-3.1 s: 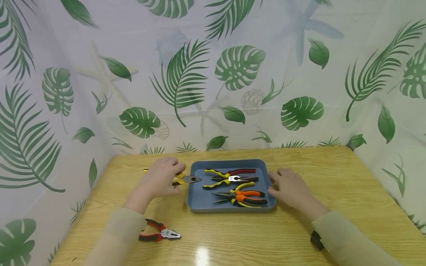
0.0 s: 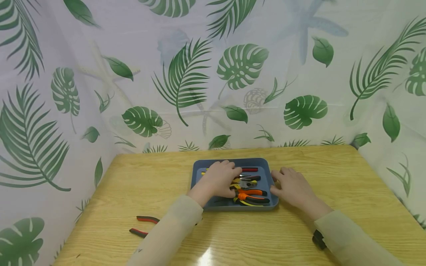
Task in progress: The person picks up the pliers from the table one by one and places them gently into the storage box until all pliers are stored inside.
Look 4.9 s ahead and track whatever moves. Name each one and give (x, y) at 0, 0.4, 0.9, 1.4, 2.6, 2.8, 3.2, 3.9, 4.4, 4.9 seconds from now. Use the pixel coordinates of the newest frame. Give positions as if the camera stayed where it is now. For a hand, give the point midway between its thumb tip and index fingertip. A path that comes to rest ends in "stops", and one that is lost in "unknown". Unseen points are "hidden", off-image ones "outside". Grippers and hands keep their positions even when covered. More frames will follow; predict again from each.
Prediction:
left hand: (241, 179) (242, 178) (242, 178) (239, 180) (219, 179) (216, 180) (210, 183) (201, 187) (197, 191) (192, 195)

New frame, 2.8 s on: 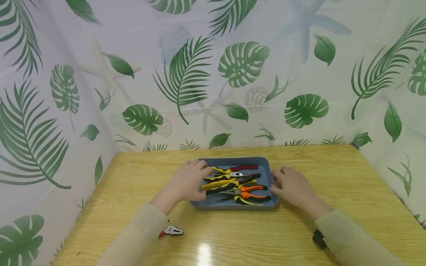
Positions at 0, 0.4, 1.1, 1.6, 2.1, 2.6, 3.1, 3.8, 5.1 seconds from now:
left hand: (216, 179) (210, 181) (202, 186) (198, 189) (192, 193) (187, 196) (180, 198) (171, 206) (169, 221)

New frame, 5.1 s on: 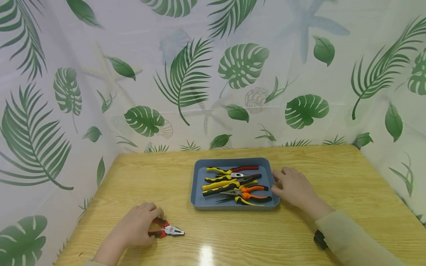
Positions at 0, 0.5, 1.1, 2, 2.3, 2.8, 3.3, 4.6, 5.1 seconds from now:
red and black combination pliers: (162, 229) (162, 229) (163, 227) (164, 216) (165, 213) (166, 207) (168, 202) (178, 190) (185, 188)
left hand: (170, 221) (169, 223) (171, 222) (171, 210) (170, 206) (171, 202) (173, 197) (181, 187) (188, 184)

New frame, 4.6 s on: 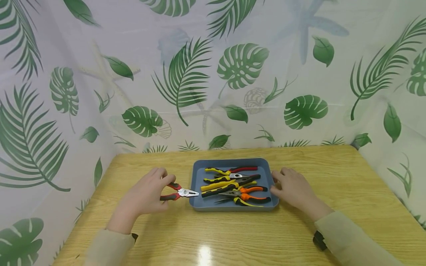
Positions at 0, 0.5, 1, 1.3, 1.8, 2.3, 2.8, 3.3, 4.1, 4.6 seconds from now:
red and black combination pliers: (176, 191) (183, 189) (190, 188) (195, 186) (204, 185) (213, 183) (220, 183) (229, 185) (239, 189) (240, 188)
left hand: (180, 188) (187, 185) (194, 184) (199, 182) (206, 180) (214, 178) (223, 178) (231, 178) (240, 183) (242, 181)

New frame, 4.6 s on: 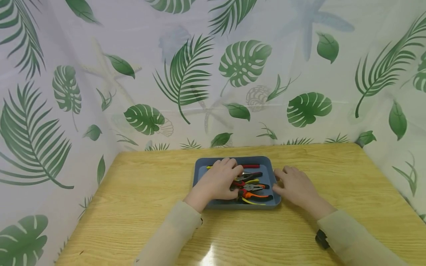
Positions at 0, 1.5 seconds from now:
left hand: (244, 179) (227, 180)

